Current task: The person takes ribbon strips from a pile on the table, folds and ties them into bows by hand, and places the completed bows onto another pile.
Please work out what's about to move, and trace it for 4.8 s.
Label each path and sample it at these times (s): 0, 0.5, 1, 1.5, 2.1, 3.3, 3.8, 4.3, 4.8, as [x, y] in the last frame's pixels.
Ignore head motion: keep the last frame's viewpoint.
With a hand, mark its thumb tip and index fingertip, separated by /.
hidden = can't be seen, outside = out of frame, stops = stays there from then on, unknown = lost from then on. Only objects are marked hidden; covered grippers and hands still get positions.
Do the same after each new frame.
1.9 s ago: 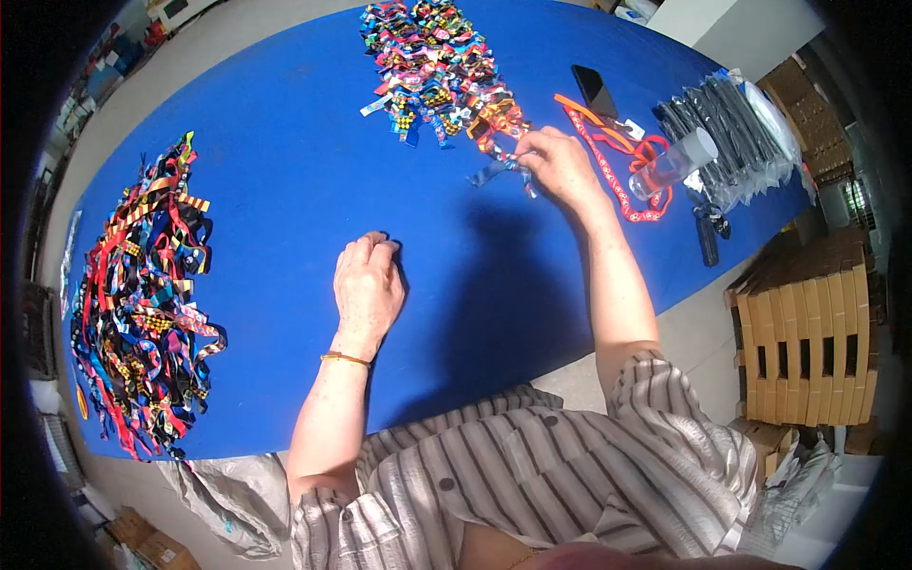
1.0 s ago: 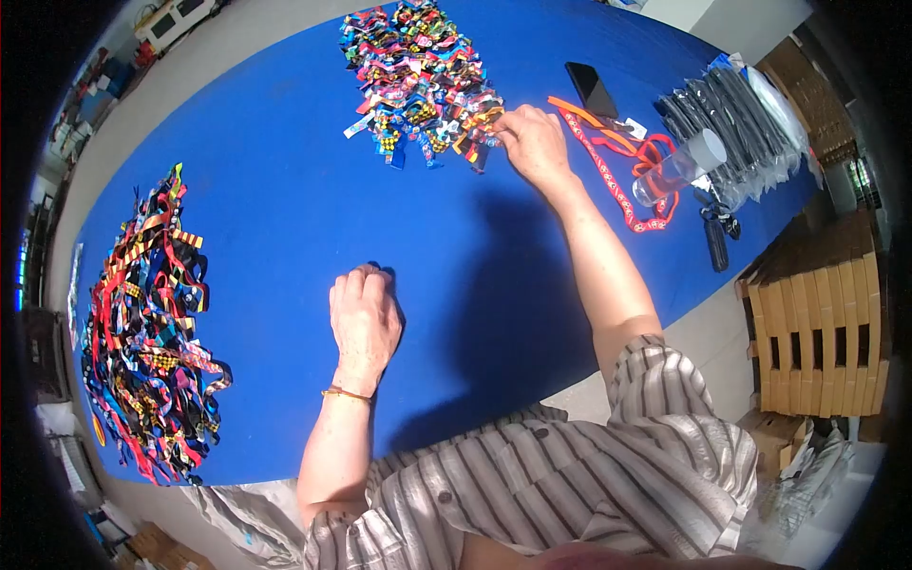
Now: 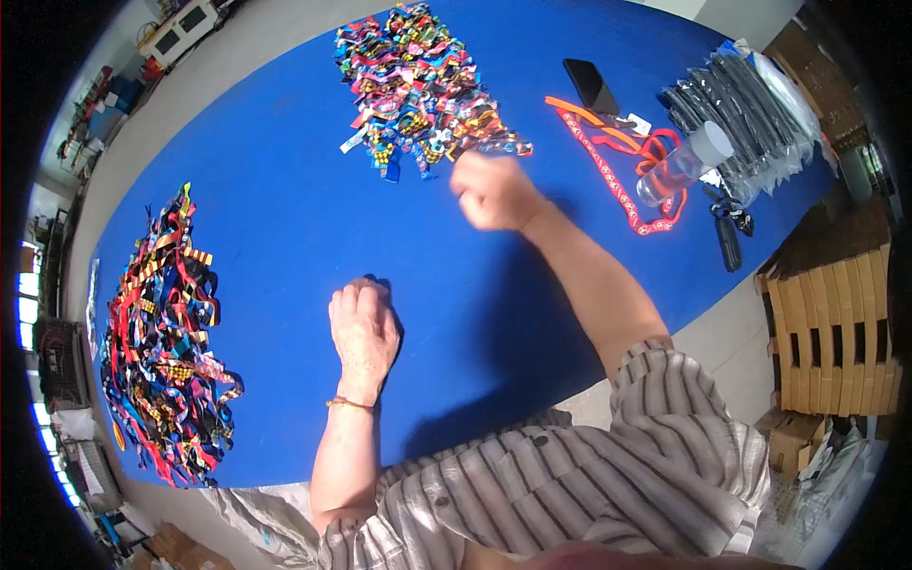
patterned ribbon strip with brown and white backing: [228, 383] [228, 383] [228, 383] [228, 383] [211, 370] [215, 369] [229, 372] [261, 342] [268, 337]
left hand: [378, 307]/[383, 294] [381, 304]/[385, 291] [376, 309]/[378, 295] [372, 309]/[374, 297] [238, 377]/[221, 384] [238, 380]/[226, 378] [257, 385]/[244, 381] [315, 365]/[310, 363] [314, 358]/[306, 356]
right hand: [474, 189]/[465, 192] [449, 226]/[446, 226] [441, 218]/[442, 223] [443, 216]/[441, 220] stops

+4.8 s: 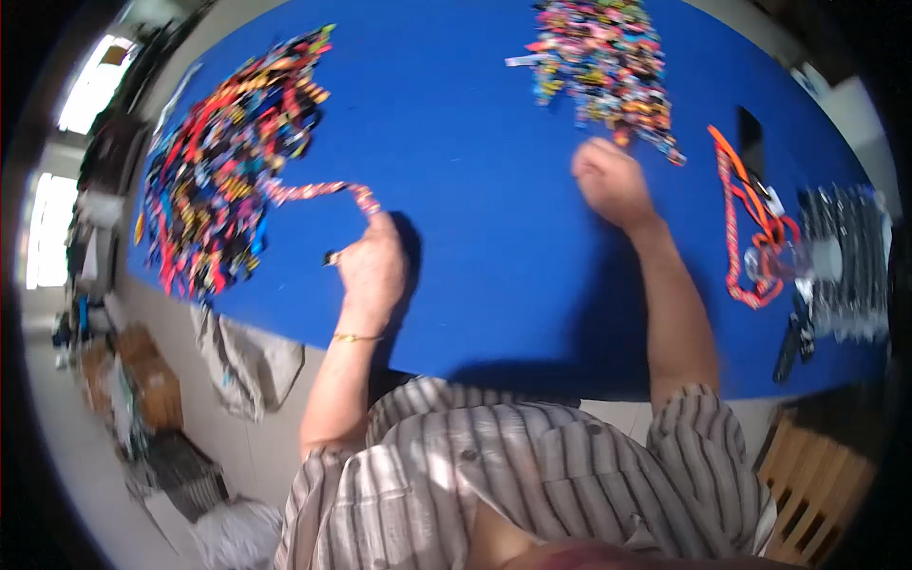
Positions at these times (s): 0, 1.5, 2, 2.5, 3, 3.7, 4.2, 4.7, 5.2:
patterned ribbon strip with brown and white backing: [352, 190] [429, 195] [497, 230] [506, 209] [485, 222] [487, 231] [497, 234] [460, 234] [432, 229]
left hand: [386, 232]/[379, 226] [447, 241]/[444, 238] [479, 227]/[480, 225] [399, 217]/[393, 222] [356, 206]/[353, 210] [346, 200]/[340, 198] [348, 199]/[337, 203] [377, 225]/[375, 219] [406, 237]/[407, 217]
right hand: [589, 167]/[587, 168] [587, 175]/[581, 173] [515, 237]/[514, 232] [605, 209]/[610, 218] [640, 243]/[643, 249] [659, 266]/[661, 266] [659, 270]/[672, 270] [478, 225]/[485, 217] [450, 225]/[461, 222]

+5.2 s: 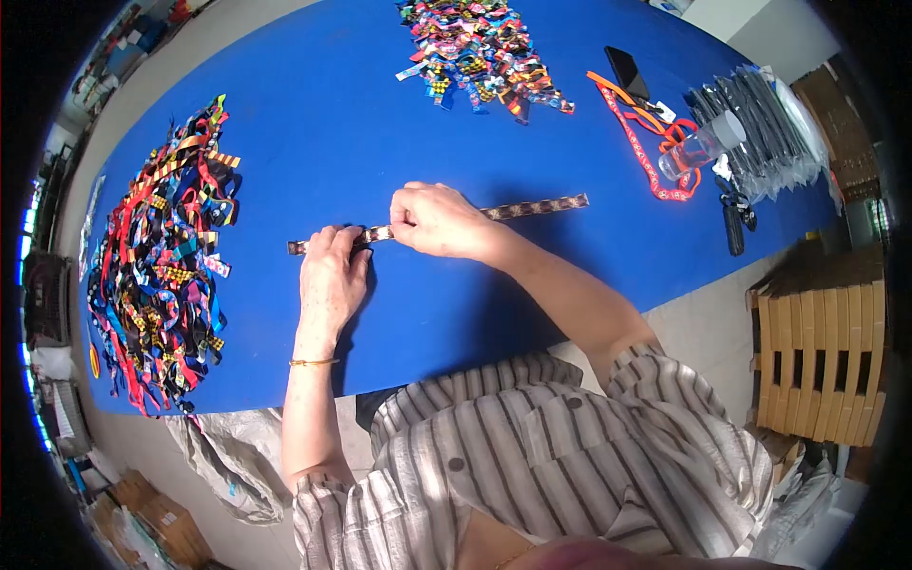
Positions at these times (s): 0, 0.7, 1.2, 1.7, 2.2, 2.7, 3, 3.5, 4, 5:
patterned ribbon strip with brown and white backing: [385, 232] [422, 182] [428, 167] [423, 177] [429, 181] [424, 186] [432, 189] [430, 192] [421, 187] [392, 164]
left hand: [361, 252]/[356, 234] [403, 175]/[410, 173] [403, 177]/[417, 180] [402, 187]/[404, 188] [407, 187]/[412, 188] [421, 195]/[422, 192] [428, 199]/[428, 194] [426, 196]/[427, 201] [416, 188]/[423, 193] [356, 175]/[362, 169]
right hand: [397, 227]/[406, 221] [435, 184]/[423, 193] [444, 172]/[414, 171] [439, 181]/[419, 185] [444, 179]/[429, 190] [433, 182]/[430, 184] [434, 177]/[434, 177] [432, 174]/[433, 169] [435, 172]/[435, 164] [406, 279]/[419, 290]

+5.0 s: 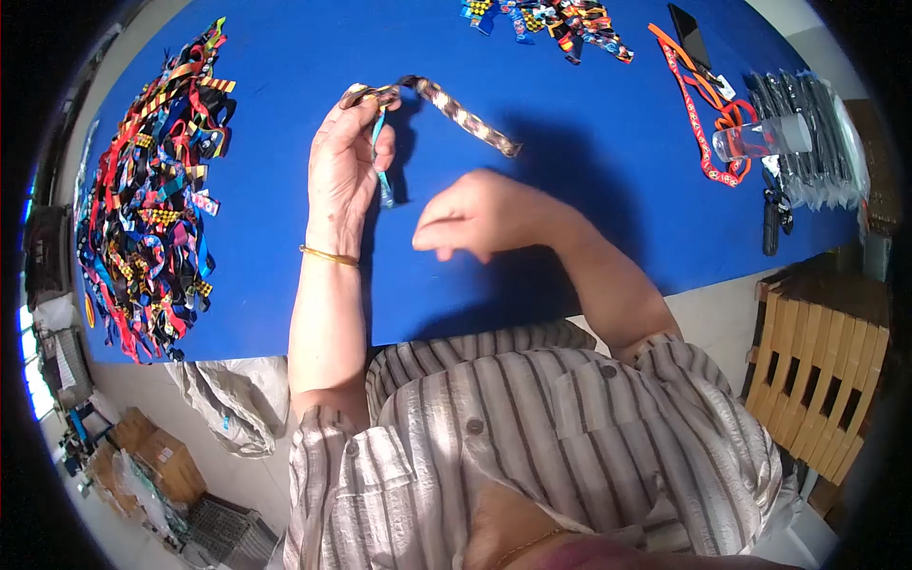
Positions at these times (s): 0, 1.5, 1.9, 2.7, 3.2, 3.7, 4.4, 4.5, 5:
patterned ribbon strip with brown and white backing: [413, 88] [413, 126] [401, 141] [419, 136] [405, 126] [417, 124] [438, 138] [440, 140] [432, 144]
left hand: [366, 99]/[373, 92] [396, 109]/[432, 118] [366, 106]/[389, 109] [389, 115]/[409, 115] [340, 101]/[366, 105] [394, 124]/[413, 102] [421, 122]/[435, 120] [425, 122]/[440, 121] [432, 121]/[442, 119]
right hand: [419, 233]/[434, 244] [434, 169]/[424, 117] [434, 185]/[426, 162] [462, 122]/[458, 122] [472, 117]/[474, 120] [460, 125]/[468, 130] [462, 127]/[446, 121] [466, 126]/[447, 122] [459, 121]/[446, 133]

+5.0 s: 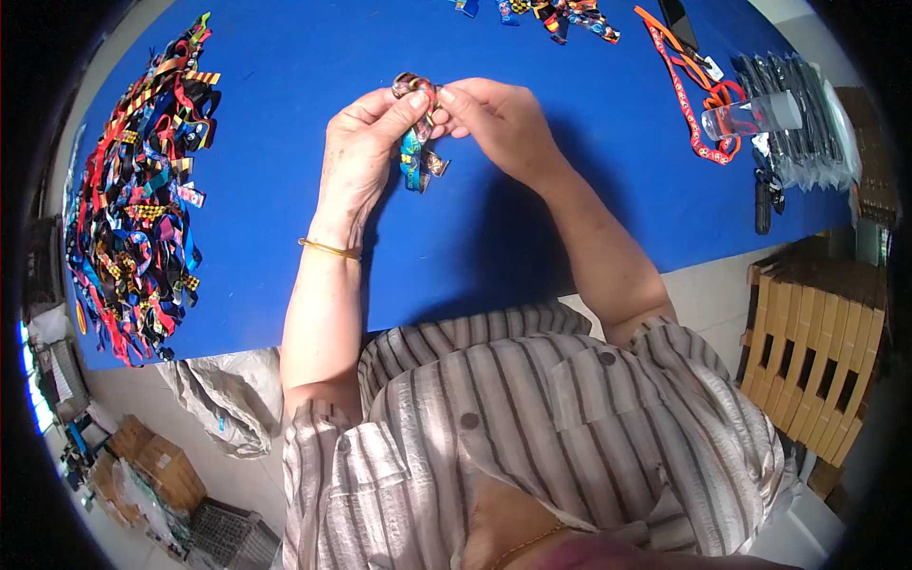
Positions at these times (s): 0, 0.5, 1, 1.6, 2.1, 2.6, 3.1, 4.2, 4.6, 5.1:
patterned ribbon strip with brown and white backing: [419, 120] [410, 90] [421, 128] [424, 117] [420, 102] [416, 102] [421, 111] [421, 114] [429, 106] [431, 120]
left hand: [419, 96]/[430, 94] [361, 76]/[382, 76] [407, 99]/[423, 107] [400, 89]/[415, 91] [386, 81]/[406, 82] [365, 82]/[396, 74] [381, 88]/[402, 81] [393, 96]/[392, 103] [405, 97]/[403, 95] [419, 104]/[430, 99]
right hand: [447, 95]/[434, 109] [481, 61]/[464, 77] [450, 91]/[441, 110] [454, 102]/[438, 94] [468, 70]/[454, 77] [458, 80]/[448, 84] [458, 77]/[446, 82] [439, 99]/[448, 79] [442, 101]/[450, 78] [443, 112]/[450, 84]

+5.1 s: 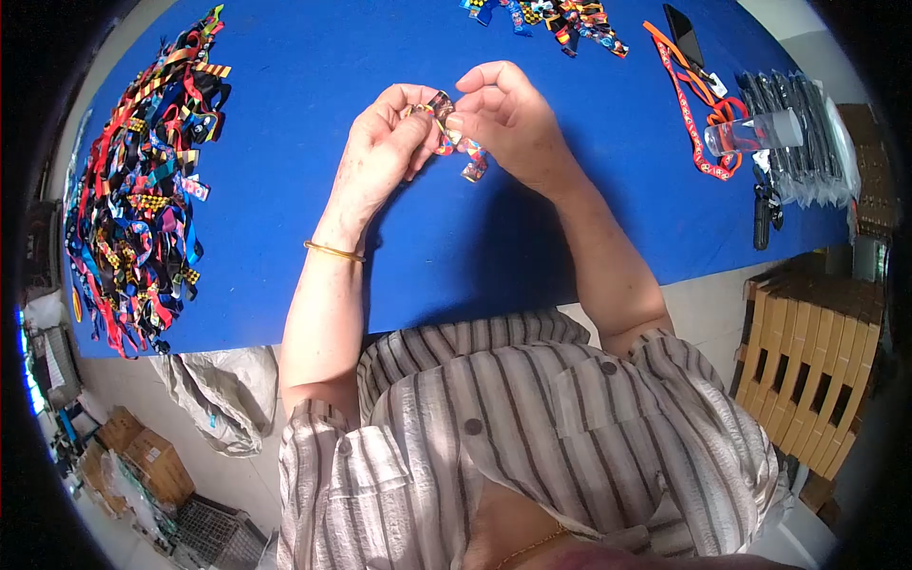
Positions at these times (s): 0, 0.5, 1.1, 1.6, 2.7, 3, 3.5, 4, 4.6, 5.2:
left hand: [433, 110]/[443, 105] [461, 119]/[454, 119] [452, 115]/[440, 121] [434, 114]/[425, 119] [453, 142]/[419, 138] [446, 133]/[421, 129] [436, 114]/[416, 124] [441, 113]/[423, 125] [439, 124]/[435, 129] [435, 122]/[437, 121]
right hand: [455, 119]/[463, 91] [470, 104]/[466, 111] [465, 100]/[465, 95] [460, 137]/[455, 127] [460, 135]/[453, 95] [460, 131]/[450, 102] [448, 124]/[449, 101] [461, 122]/[461, 114] [472, 102]/[457, 125] [464, 115]/[456, 134]

